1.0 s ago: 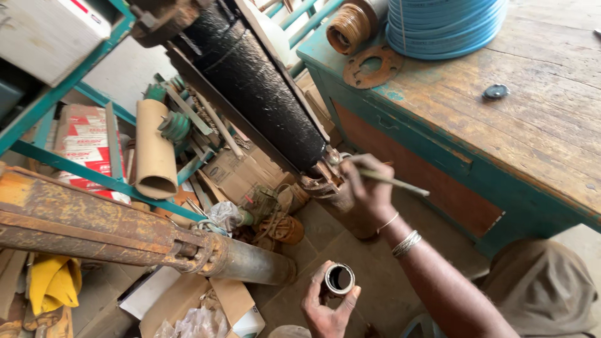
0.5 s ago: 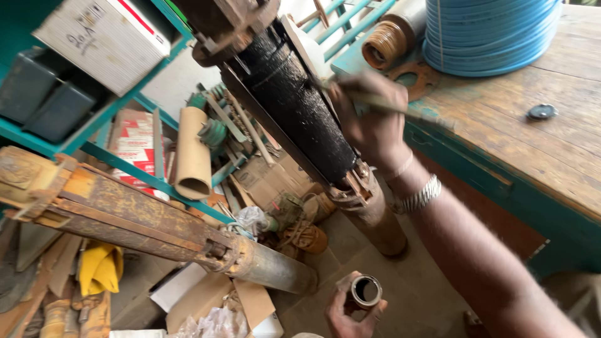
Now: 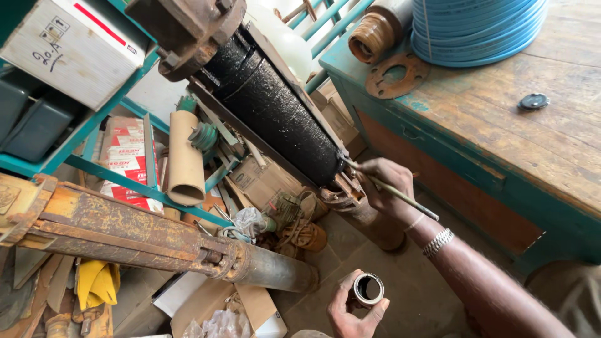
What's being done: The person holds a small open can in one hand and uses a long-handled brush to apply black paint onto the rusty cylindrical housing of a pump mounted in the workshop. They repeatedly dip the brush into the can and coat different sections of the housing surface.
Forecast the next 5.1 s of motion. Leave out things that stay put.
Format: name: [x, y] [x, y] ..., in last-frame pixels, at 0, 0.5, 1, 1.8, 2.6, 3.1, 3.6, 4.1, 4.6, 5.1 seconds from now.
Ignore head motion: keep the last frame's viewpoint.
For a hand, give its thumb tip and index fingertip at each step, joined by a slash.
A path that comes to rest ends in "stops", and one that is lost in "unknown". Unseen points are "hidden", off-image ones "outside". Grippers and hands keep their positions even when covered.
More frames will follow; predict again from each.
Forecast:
small open paint can: [367, 290] [366, 286] [372, 287] hidden [420, 269] [405, 274] [409, 275] [405, 272] [401, 265] [394, 258]
long-handled paintbrush: [390, 190] [342, 64] [424, 130] [436, 223] [437, 218] [488, 192] [432, 247] [449, 238] [460, 216] [471, 255]
left hand: [388, 299]/[361, 267] [390, 287]/[360, 257] [393, 295]/[366, 266] [404, 268]/[399, 251] [428, 269]/[409, 249] [421, 278]/[395, 259] [427, 282]/[398, 258] [424, 283]/[398, 255] [418, 278]/[392, 249] [410, 270]/[386, 242]
right hand: [357, 173]/[361, 168] [274, 77]/[279, 77] [382, 130]/[385, 130] [405, 221]/[404, 215] [409, 218]/[407, 213] [448, 217]/[446, 214] [407, 268]/[403, 262] [423, 258]/[418, 254] [429, 241]/[424, 238] [443, 263]/[433, 266]

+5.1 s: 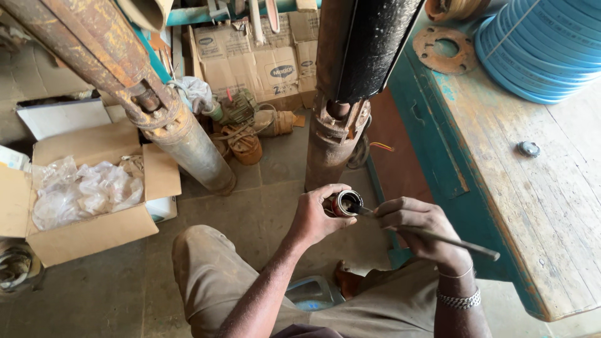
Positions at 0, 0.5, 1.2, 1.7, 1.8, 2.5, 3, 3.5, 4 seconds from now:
small open paint can: [346, 204] [338, 192] [326, 201] [328, 206] [327, 206] [328, 208] [329, 209] [324, 210] [328, 212]
long-handled paintbrush: [423, 232] [441, 135] [443, 105] [523, 35] [497, 33] outside [420, 117] [477, 71] [453, 50]
left hand: [353, 219]/[347, 188] [348, 208]/[342, 178] [336, 217]/[329, 186] [340, 222]/[333, 191] [339, 222]/[331, 191] [342, 222]/[336, 190] [339, 227]/[333, 195] [335, 225]/[328, 195] [339, 229]/[332, 198]
right hand: [392, 227]/[387, 225] [412, 112]/[418, 106] [415, 72]/[427, 69] outside [458, 0]/outside outside [392, 96]/[401, 95] [443, 12]/[456, 7] [410, 53]/[416, 58]

